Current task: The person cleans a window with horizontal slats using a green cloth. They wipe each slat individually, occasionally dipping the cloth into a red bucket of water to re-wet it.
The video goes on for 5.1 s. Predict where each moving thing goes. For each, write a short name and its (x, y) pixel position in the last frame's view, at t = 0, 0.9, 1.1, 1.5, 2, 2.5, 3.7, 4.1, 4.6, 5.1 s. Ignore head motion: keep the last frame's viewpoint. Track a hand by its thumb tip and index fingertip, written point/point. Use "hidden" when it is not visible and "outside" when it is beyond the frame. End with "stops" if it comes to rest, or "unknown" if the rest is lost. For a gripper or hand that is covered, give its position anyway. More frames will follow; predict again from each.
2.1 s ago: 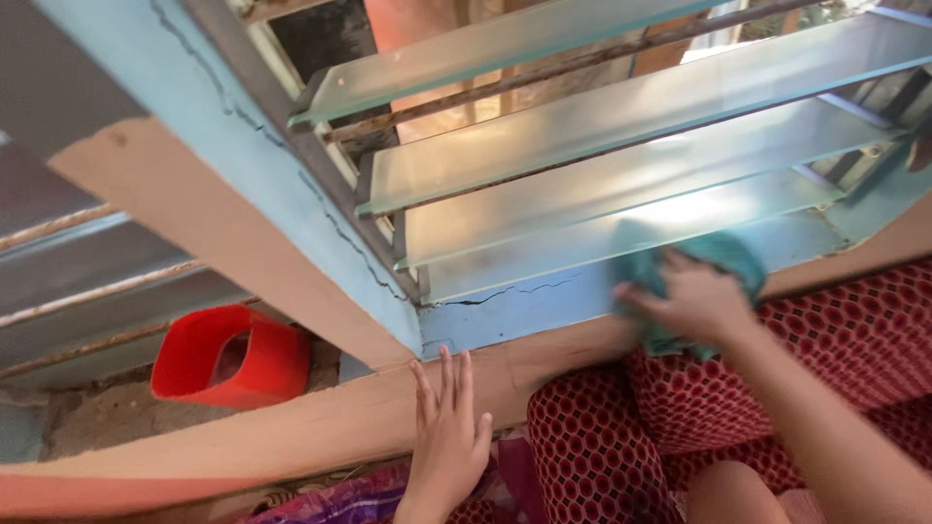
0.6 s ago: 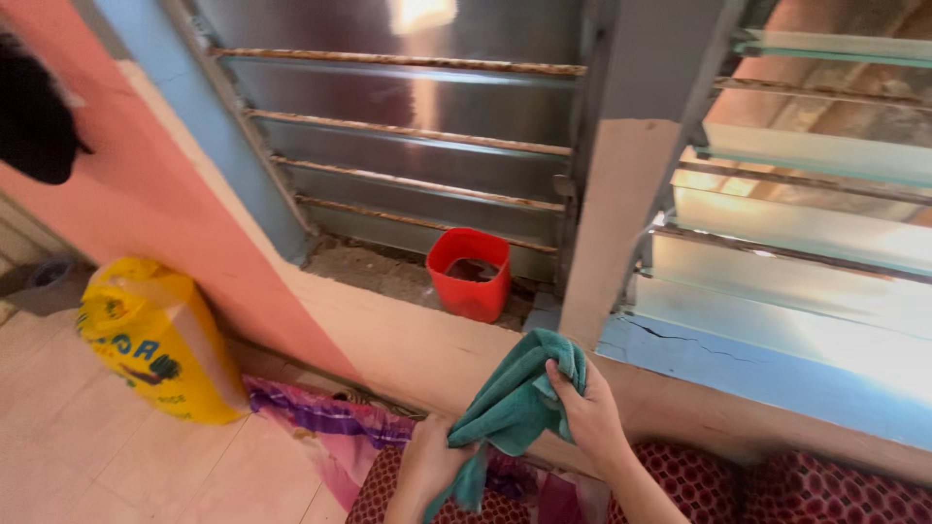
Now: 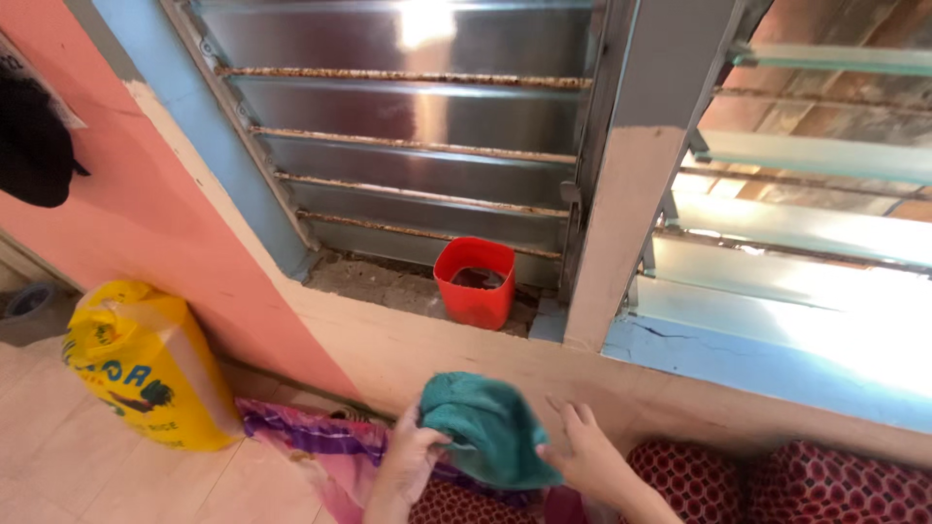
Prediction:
teal green towel: (485, 426) (402, 289) stops
dark gray-green wet cloth: hidden hidden hidden hidden (470, 236) (471, 235) (468, 248) (517, 263) (624, 298) outside
left hand: (445, 429)/(443, 384) (419, 282)/(411, 268) (432, 273)/(430, 259) (450, 272)/(440, 265) (462, 262)/(436, 230) (444, 211)/(464, 212) (424, 212)/(452, 231) (431, 201)/(446, 217) (640, 272)/(630, 242) outside
right hand: (539, 448)/(549, 394) (501, 297)/(495, 283) (470, 268)/(454, 267) (481, 291)/(479, 295) (478, 234)/(472, 214) (482, 199)/(470, 210) (470, 219)/(473, 251) (460, 213)/(458, 234) (617, 289)/(609, 261) outside

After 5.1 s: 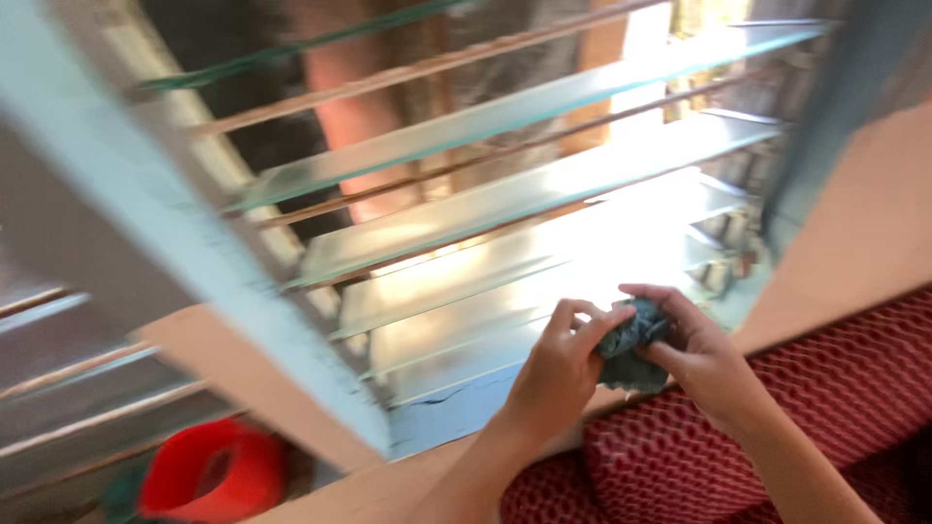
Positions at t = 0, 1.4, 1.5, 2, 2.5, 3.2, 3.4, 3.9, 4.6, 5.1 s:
dark gray-green wet cloth: (633, 344) outside outside (889, 36) outside hidden hidden hidden hidden hidden
left hand: (601, 353)/(627, 313) outside (927, 49)/outside (914, 37)/outside outside unknown
right hand: (638, 347)/(624, 294) outside (885, 100)/(887, 47) (862, 34)/(833, 2) outside unknown

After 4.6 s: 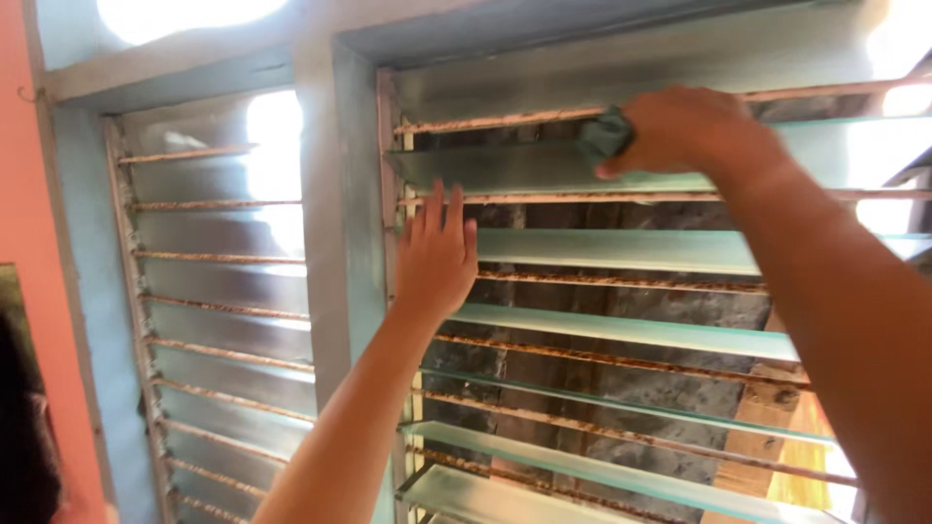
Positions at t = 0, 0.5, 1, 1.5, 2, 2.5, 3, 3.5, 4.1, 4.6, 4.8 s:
dark gray-green wet cloth: (607, 135) (562, 174) (452, 171) (767, 161) (698, 166) (452, 181) (804, 162) (923, 99) (797, 145) (656, 147) (596, 170)
left hand: (472, 230)/(458, 189) (475, 233)/(464, 220) (473, 225)/(458, 219) (476, 231)/(461, 224) (473, 228)/(462, 221) (477, 229)/(463, 221) (474, 228)/(461, 218) (488, 250)/(474, 212) (432, 307)/(429, 264) (398, 315)/(391, 270) (416, 306)/(402, 255)
right hand: (606, 182)/(627, 154) (549, 190)/(549, 130) (453, 185)/(458, 162) (689, 114)/(690, 115) (640, 114)/(639, 113) (401, 146)/(401, 136) (732, 109)/(750, 118) (900, 100)/outside (893, 87)/(853, 86) (701, 125)/(677, 122) (617, 139)/(604, 141)

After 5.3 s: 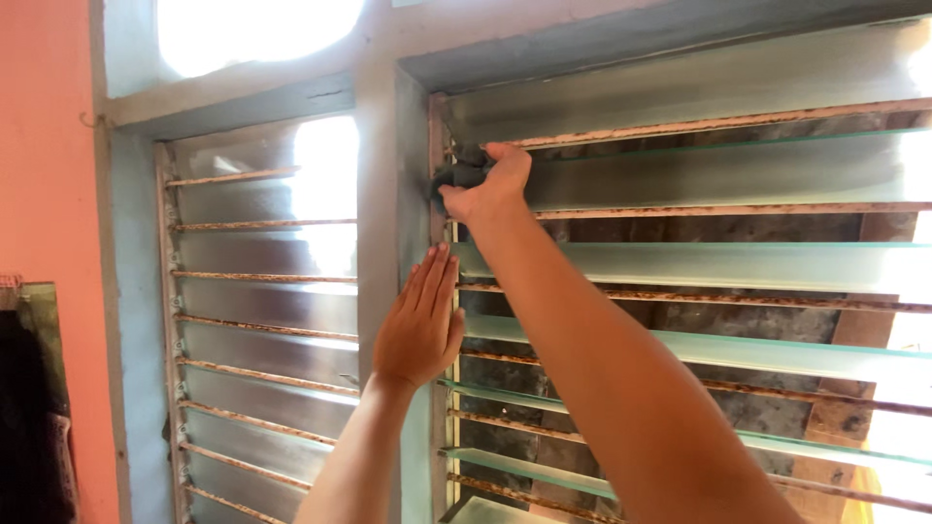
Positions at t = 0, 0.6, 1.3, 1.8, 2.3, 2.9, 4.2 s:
dark gray-green wet cloth: (463, 175) (614, 182) (917, 188) (808, 166) (458, 161) (712, 165) (498, 93)
left hand: (463, 307)/(453, 255) (457, 308)/(452, 256) (460, 310)/(454, 261) (467, 315)/(463, 281) (463, 318)/(450, 297) (462, 314)/(449, 290) (443, 305)/(443, 265)
right hand: (495, 143)/(481, 144) (712, 126)/(646, 192) outside (808, 114)/(798, 114) (476, 126)/(467, 130) (783, 120)/(739, 138) (572, 123)/(532, 139)

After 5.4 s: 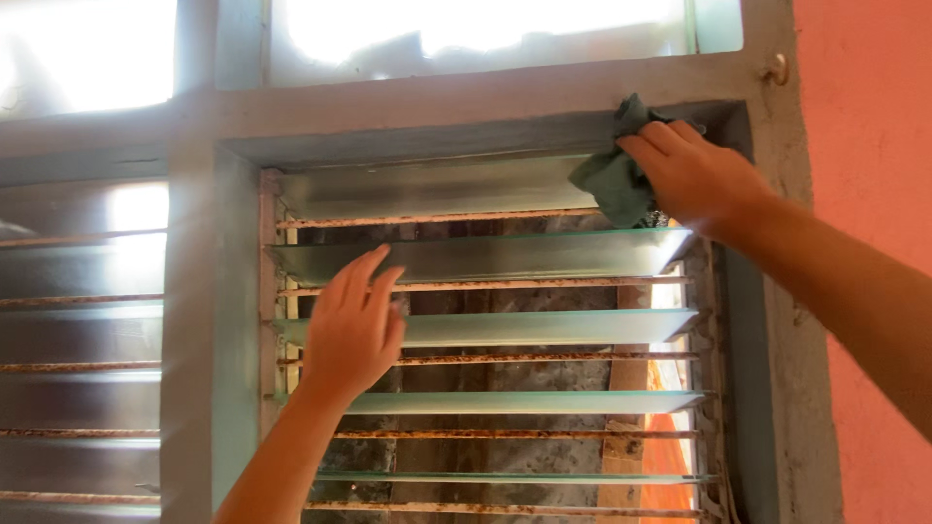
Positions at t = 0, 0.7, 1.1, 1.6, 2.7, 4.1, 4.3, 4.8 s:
dark gray-green wet cloth: (623, 172) (593, 201) (608, 205) (468, 218) (323, 225) (311, 262) (299, 265) (322, 299)
left hand: (392, 303)/(396, 271) (515, 240)/(522, 211) (486, 246)/(491, 217) (386, 246)/(388, 220) (290, 263)/(290, 234) (252, 252)/(262, 229) (259, 255)/(262, 230) (294, 274)/(291, 253)
right hand: (655, 184)/(624, 138) (593, 160)/(617, 157) (621, 167)/(634, 174) (458, 176)/(460, 165) (309, 173)/(308, 169) (332, 276)/(310, 246) (305, 242)/(279, 205) (335, 268)/(314, 251)

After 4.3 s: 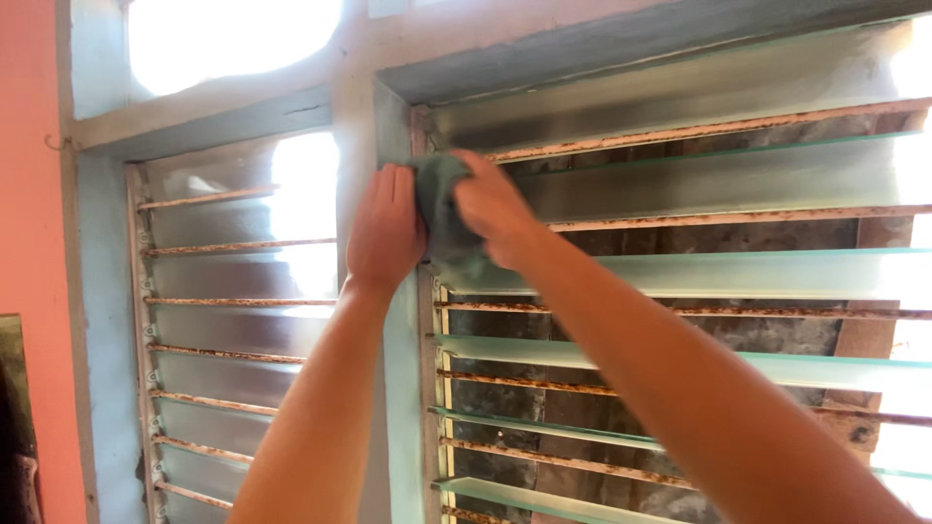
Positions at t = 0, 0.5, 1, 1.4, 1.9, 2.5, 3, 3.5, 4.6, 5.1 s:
dark gray-green wet cloth: (449, 215) (472, 250) (496, 282) (513, 282) (685, 288) (510, 285) (873, 291) (598, 291) outside (571, 291)
left hand: (411, 207)/(413, 180) (443, 225)/(440, 203) (447, 256)/(442, 245) (454, 274)/(438, 252) (430, 286)/(445, 260) (421, 287)/(434, 249) (432, 283)/(445, 261) (436, 285)/(441, 266) (427, 283)/(440, 259) (428, 289)/(439, 263)
right hand: (454, 191)/(428, 154) (483, 218)/(462, 200) (445, 299)/(471, 283) (480, 304)/(481, 286) (599, 309)/(659, 299) (484, 318)/(503, 292) (778, 230)/(806, 248) (539, 257)/(542, 266) (837, 241)/(880, 275) (506, 257)/(523, 277)

